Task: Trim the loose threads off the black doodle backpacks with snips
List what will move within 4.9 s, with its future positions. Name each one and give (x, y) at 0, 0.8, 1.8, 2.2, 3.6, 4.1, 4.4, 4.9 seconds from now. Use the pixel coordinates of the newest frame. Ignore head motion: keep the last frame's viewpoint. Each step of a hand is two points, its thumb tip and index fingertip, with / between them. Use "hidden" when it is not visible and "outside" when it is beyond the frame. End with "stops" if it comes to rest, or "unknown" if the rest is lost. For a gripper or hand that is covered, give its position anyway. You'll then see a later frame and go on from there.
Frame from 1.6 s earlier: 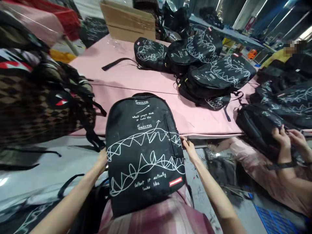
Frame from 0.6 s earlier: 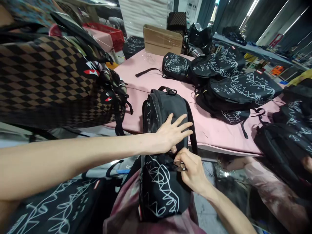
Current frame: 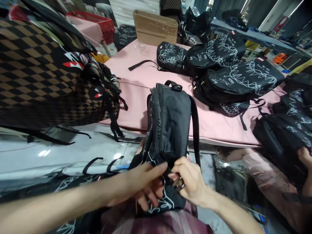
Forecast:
black doodle backpack: (168, 148) (168, 142) (174, 142) (176, 142) hidden (169, 148) stops
thread snips: (178, 181) (174, 200) (220, 125) (222, 116) (205, 145) (204, 127) stops
left hand: (171, 166)/(160, 192) (169, 175)/(159, 170) (173, 98)/(170, 98) (158, 111)/(160, 112) unknown
right hand: (176, 174)/(171, 177) (176, 184)/(170, 182) (213, 123)/(212, 121) (208, 119)/(209, 117) (193, 145)/(191, 148) (198, 126)/(202, 125) (197, 126)/(199, 126) (197, 126)/(199, 126)

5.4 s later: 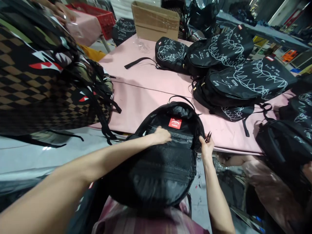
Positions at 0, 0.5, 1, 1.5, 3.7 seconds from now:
black doodle backpack: (158, 158) (159, 167) (162, 165) (164, 163) (163, 159)
thread snips: (208, 137) hidden hidden hidden (206, 165)
right hand: (200, 136)/(202, 134) (181, 132)/(179, 128) (172, 138)/(174, 138) (174, 138)/(176, 138) (198, 161)/(196, 163)

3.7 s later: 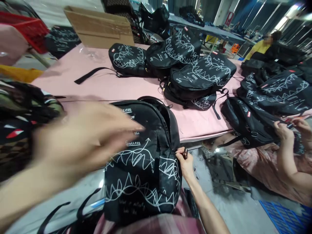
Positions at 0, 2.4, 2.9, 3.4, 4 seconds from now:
black doodle backpack: (144, 164) hidden (150, 161) (150, 161) (150, 153)
thread snips: (185, 153) (153, 181) (173, 172) (200, 154) (192, 171)
right hand: (177, 153)/(177, 155) (158, 183)/(144, 180) (173, 169)/(168, 167) (192, 152)/(190, 149) (185, 173)/(184, 175)

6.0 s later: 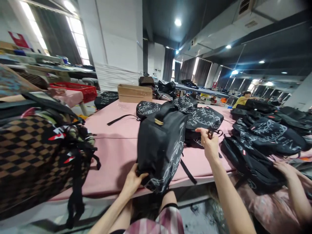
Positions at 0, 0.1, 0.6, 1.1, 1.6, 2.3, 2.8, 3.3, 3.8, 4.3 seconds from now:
black doodle backpack: (161, 148) (166, 148) (171, 148) (174, 149) (174, 147) (171, 150) (169, 148) (165, 153) (159, 161) (160, 163)
thread snips: (210, 133) (203, 129) (203, 127) (191, 139) (188, 133) (191, 124) (193, 117) (198, 119) (171, 180) (184, 175)
left hand: (146, 172)/(143, 165) (152, 173)/(148, 168) (159, 181)/(155, 173) (163, 130)/(161, 122) (163, 132)/(162, 124) (159, 128)/(161, 124) (164, 164)/(166, 149) (151, 157)/(152, 152) (144, 181)/(152, 179) (148, 172)/(153, 172)
right hand: (199, 129)/(195, 129) (195, 125)/(191, 124) (194, 127)/(193, 125) (191, 139)/(191, 136) (188, 133)/(187, 132) (183, 128)/(185, 121) (192, 121)/(189, 118) (196, 121)/(194, 114) (160, 175)/(164, 157) (182, 164)/(176, 160)

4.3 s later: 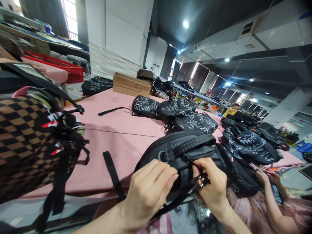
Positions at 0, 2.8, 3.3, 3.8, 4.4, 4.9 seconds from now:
black doodle backpack: (179, 166) hidden hidden (175, 154) (176, 159) (180, 160)

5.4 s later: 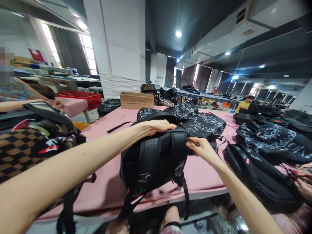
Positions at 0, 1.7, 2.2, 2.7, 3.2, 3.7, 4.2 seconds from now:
black doodle backpack: (155, 158) (159, 152) (155, 158) (142, 225) (141, 218) (140, 215) (141, 213)
thread snips: hidden hidden (198, 150) (174, 165) (171, 185) (172, 183) (172, 182)
right hand: (186, 142)/(189, 148) (185, 131)/(184, 134) (180, 150)/(179, 146) (165, 169)/(167, 169) (162, 186)/(163, 185) (163, 185)/(164, 185) (164, 183)/(164, 182)

